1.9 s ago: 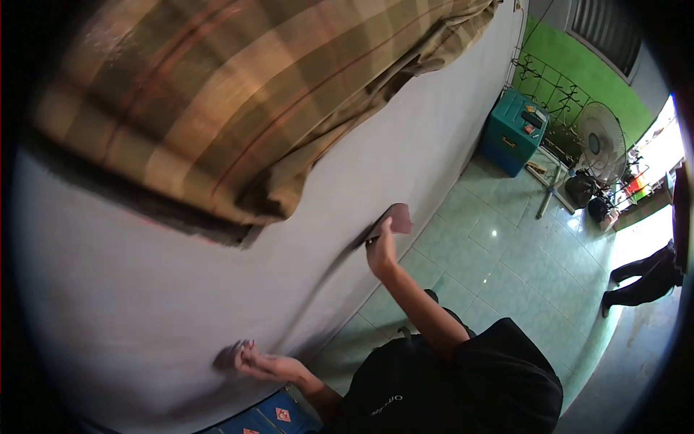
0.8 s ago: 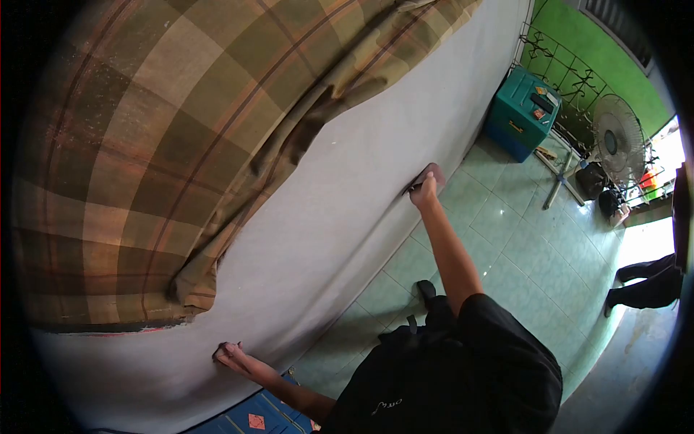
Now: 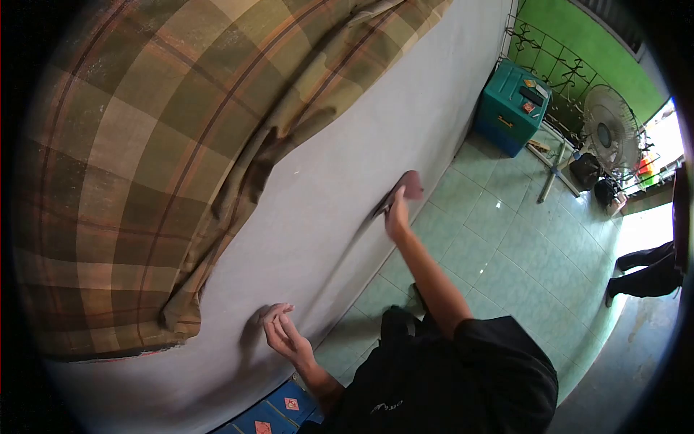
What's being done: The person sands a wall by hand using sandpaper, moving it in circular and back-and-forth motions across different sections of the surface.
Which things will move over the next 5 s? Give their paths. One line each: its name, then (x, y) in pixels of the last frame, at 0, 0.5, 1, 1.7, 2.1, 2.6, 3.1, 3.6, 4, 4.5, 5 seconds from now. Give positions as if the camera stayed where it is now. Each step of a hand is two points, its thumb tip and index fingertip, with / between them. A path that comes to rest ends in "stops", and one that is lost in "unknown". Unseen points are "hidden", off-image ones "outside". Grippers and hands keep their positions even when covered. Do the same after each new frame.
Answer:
sheet of sandpaper: (407, 188) (415, 179) (417, 178) (402, 186) (407, 181) (411, 185) (412, 181) (413, 171) (415, 170) (391, 138) (395, 133)
left hand: (280, 312)/(282, 306) (305, 298)/(307, 291) (339, 271)/(338, 263) (375, 247)/(368, 240) (377, 250)/(369, 244) (387, 244)/(378, 237) (359, 240)/(314, 252) (365, 229)/(315, 244) (367, 225)/(321, 234) (372, 225)/(331, 231) (369, 225)/(334, 228)
right hand: (401, 185)/(389, 184) (411, 170)/(401, 169) (418, 166)/(404, 164) (404, 174)/(393, 171) (409, 166)/(395, 167) (409, 169)/(397, 170) (414, 169)/(401, 169) (416, 160)/(408, 161) (415, 153)/(401, 158) (393, 151)/(382, 126) (397, 140)/(378, 119)

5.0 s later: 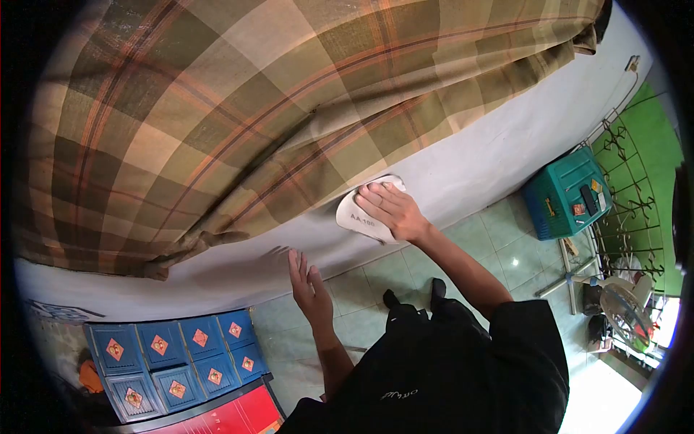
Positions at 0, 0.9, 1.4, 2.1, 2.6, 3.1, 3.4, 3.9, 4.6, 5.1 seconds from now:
sheet of sandpaper: (369, 209) (371, 210) (366, 214) (285, 239) (299, 239) (301, 235) (336, 233) (346, 234) (340, 228) (361, 239)
left hand: (311, 267)/(289, 252) (319, 277)/(297, 260) (302, 277)/(283, 263) (298, 288)/(279, 277) (282, 287)/(268, 276) (256, 284)/(242, 274) (241, 284)/(224, 278) (245, 282)/(221, 278) (256, 281)/(226, 274) (260, 280)/(225, 275)
right hand: (370, 215)/(357, 191) (373, 240)/(343, 208) (374, 229)/(347, 207) (304, 252)/(269, 225) (309, 252)/(277, 231) (306, 244)/(283, 223) (340, 237)/(321, 221) (339, 247)/(331, 225) (333, 235)/(329, 217) (351, 238)/(360, 222)

